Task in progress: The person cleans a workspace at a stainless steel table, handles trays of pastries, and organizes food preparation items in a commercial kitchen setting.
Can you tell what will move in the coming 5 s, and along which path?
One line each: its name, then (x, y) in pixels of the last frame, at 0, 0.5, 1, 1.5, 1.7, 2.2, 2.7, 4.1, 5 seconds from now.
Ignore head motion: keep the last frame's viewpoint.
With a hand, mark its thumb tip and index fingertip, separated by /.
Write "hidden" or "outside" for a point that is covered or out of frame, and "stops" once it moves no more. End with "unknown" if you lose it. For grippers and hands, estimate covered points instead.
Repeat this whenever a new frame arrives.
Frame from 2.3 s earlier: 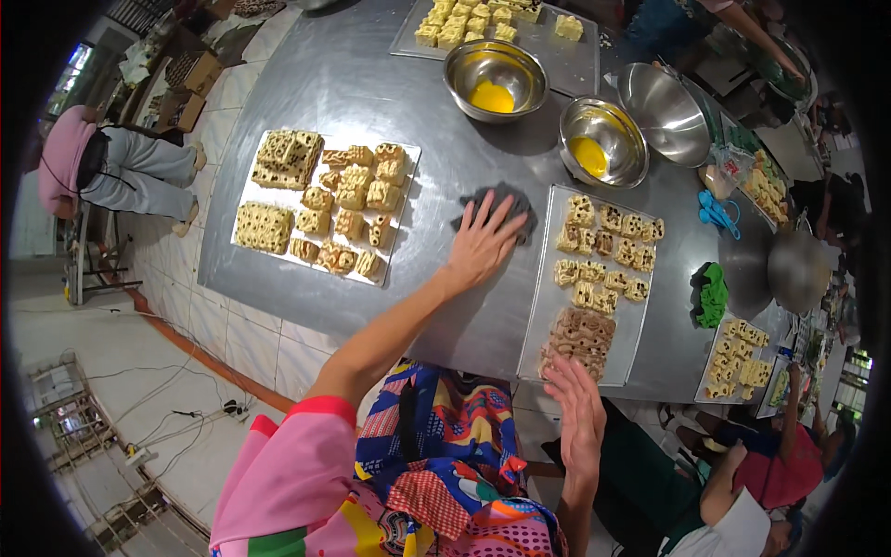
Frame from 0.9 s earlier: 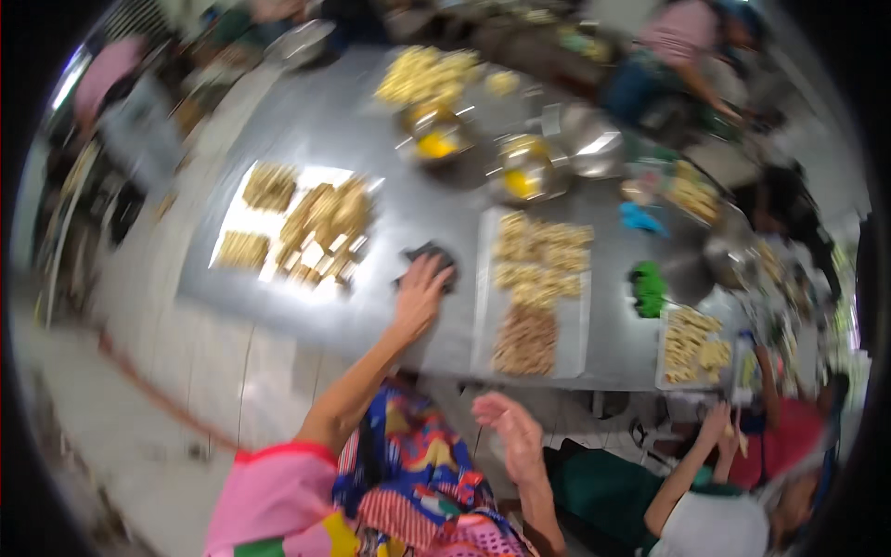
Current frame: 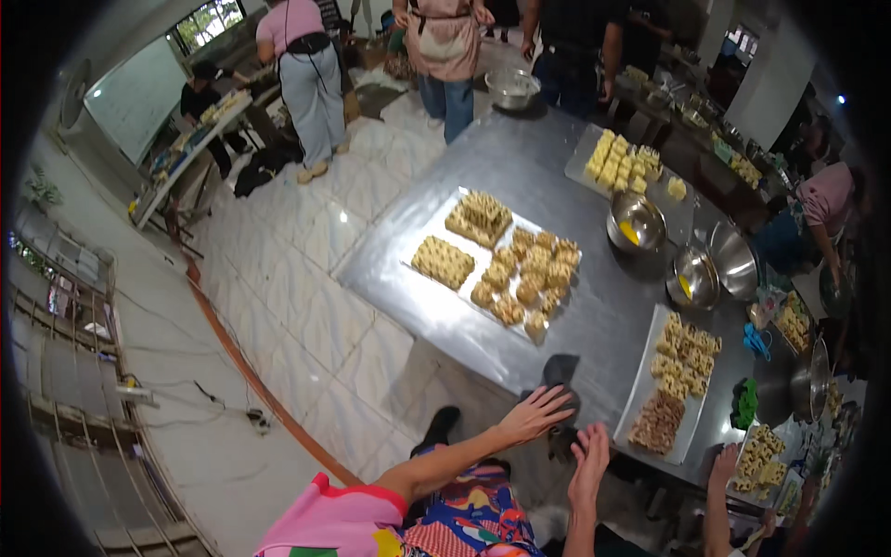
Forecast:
dark gray cleaning cloth: (558, 397) (450, 400) (579, 451) (674, 522) (690, 502) (695, 502) (711, 469) (673, 476) (714, 388)
left hand: (547, 423)/(568, 407) (467, 357)/(481, 372) (586, 418)/(591, 449) (705, 449)/(700, 469) (712, 478)/(703, 469) (698, 524)/(697, 507) (642, 446)/(632, 447) (606, 397)/(602, 409) (595, 406)/(591, 412)
right hand: (595, 435)/(594, 422) (437, 412)/(466, 372) (594, 455)/(600, 440) (692, 528)/(695, 506) (705, 505)/(705, 484) (702, 513)/(698, 496) (705, 472)/(713, 464) (659, 485)/(669, 465) (700, 405)/(708, 383)

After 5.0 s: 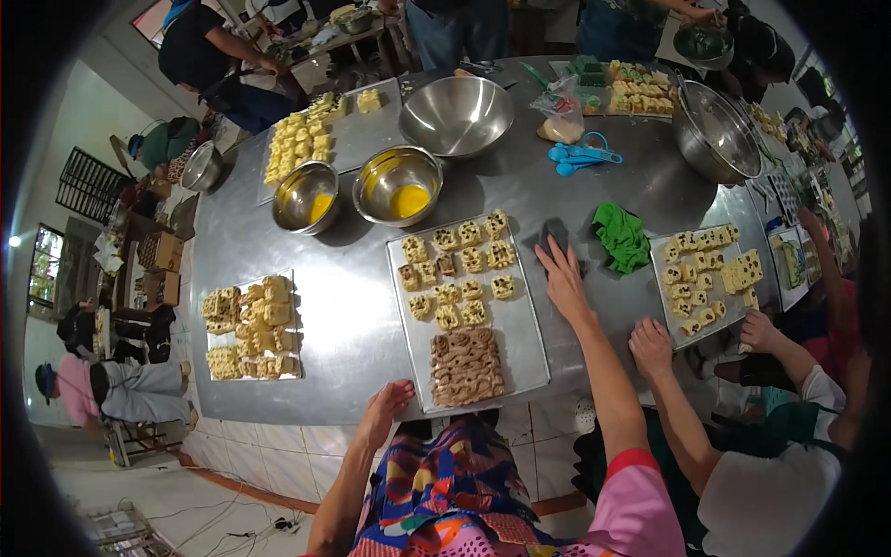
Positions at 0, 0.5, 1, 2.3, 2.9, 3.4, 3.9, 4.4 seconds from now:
dark gray cleaning cloth: (555, 245) (501, 182) (535, 217) (475, 469) (452, 497) (436, 496) (355, 431) (365, 361)
left hand: (391, 385)/(408, 383) (381, 389)/(398, 388) (375, 387)/(391, 384) (472, 463)/(484, 452) (458, 478)/(468, 471) (454, 491)/(462, 474) (366, 411)/(370, 390) (377, 370)/(374, 346)
right hand: (554, 274)/(539, 248) (501, 185)/(477, 179) (535, 240)/(521, 221) (499, 500)/(476, 465) (441, 494)/(466, 479) (474, 495)/(467, 466) (501, 521)/(497, 503) (516, 498)/(510, 493)

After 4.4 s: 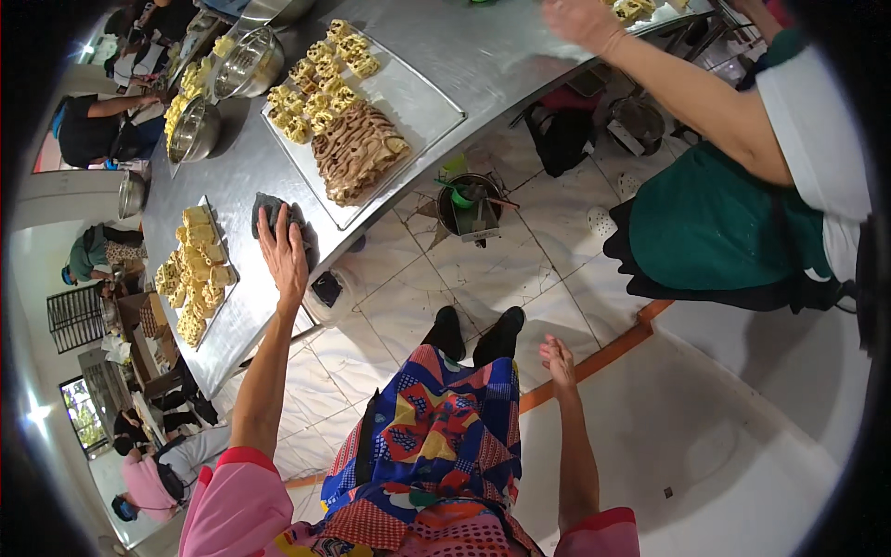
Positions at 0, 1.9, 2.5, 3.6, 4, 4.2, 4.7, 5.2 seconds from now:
steel bowl holding a loaf pan, green scoop and utensils: (469, 206) (469, 206) (469, 206) (469, 206) (469, 206) (469, 206) (469, 206) (499, 245)
translucent white plastic bag: hidden (486, 157) (480, 145) (438, 157) (414, 165) (417, 163) (425, 168) (426, 165)
left hand: (293, 228)/(284, 207) (481, 150)/(478, 154) (482, 162)/(483, 157) (437, 160)/(428, 152) (413, 169)/(408, 164) (418, 171)/(410, 162) (421, 159)/(410, 147) (430, 209)/(422, 199)
right hand: (553, 337)/(546, 336) (496, 157)/(500, 155) (490, 160)/(490, 157) (444, 159)/(446, 150) (421, 164)/(421, 159) (456, 167)/(460, 158) (501, 213)/(499, 208) (522, 270)/(523, 262)

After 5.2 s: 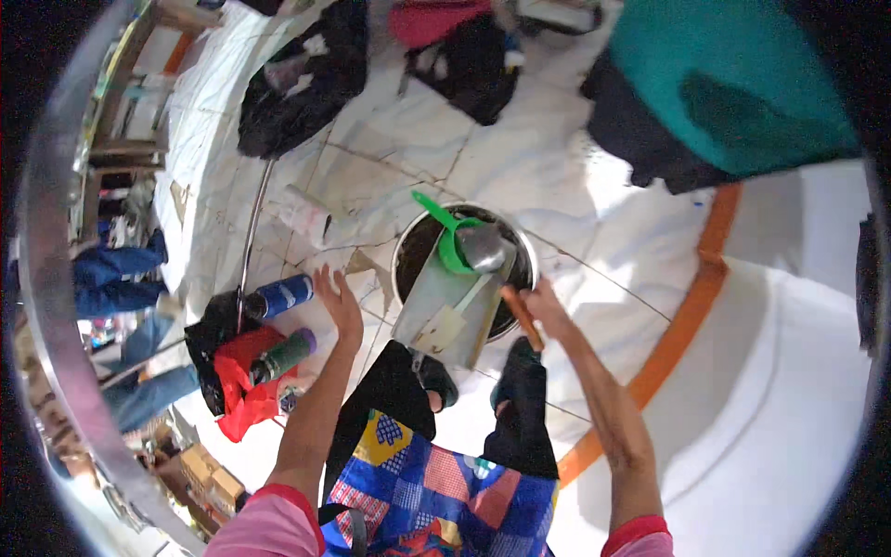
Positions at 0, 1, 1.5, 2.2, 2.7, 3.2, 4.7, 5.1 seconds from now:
dark gray cleaning cloth: hidden (155, 413) (155, 413) (146, 413) (105, 326) (132, 439) (112, 98) (168, 32)
steel bowl holding a loaf pan, green scoop and utensils: (464, 274) (647, 525) (693, 547) outside outside (590, 547) (673, 356) (720, 219)
left hand: (342, 273)/(328, 263) (414, 453)/(428, 394) unknown
right hand: (520, 293)/(516, 276) outside (691, 555)/(693, 528) outside/(657, 553) outside/(597, 556) outside (751, 486)/(712, 463) (795, 404)/(768, 407)

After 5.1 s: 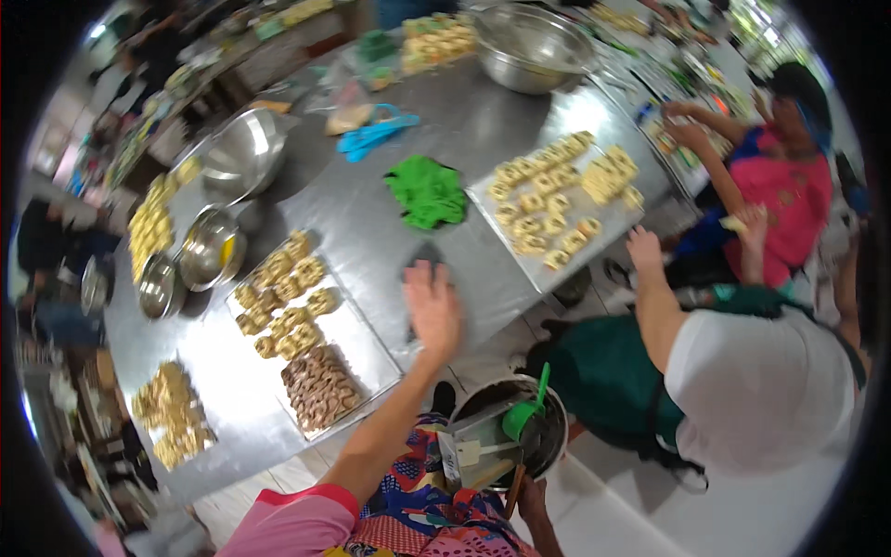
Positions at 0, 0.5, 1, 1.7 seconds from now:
dark gray cleaning cloth: (425, 278) (459, 327) (307, 485) (248, 438)
steel bowl holding a loaf pan, green scoop and utensils: (507, 434) (522, 441) (520, 467) (479, 397)
left hand: (449, 290)/(441, 265) (485, 343)/(489, 319) (314, 472)/(315, 456) (259, 434)/(252, 417)
right hand: (521, 477)/(516, 477) (537, 482)/(542, 468) (530, 510)/(523, 509) (509, 449)/(505, 448)

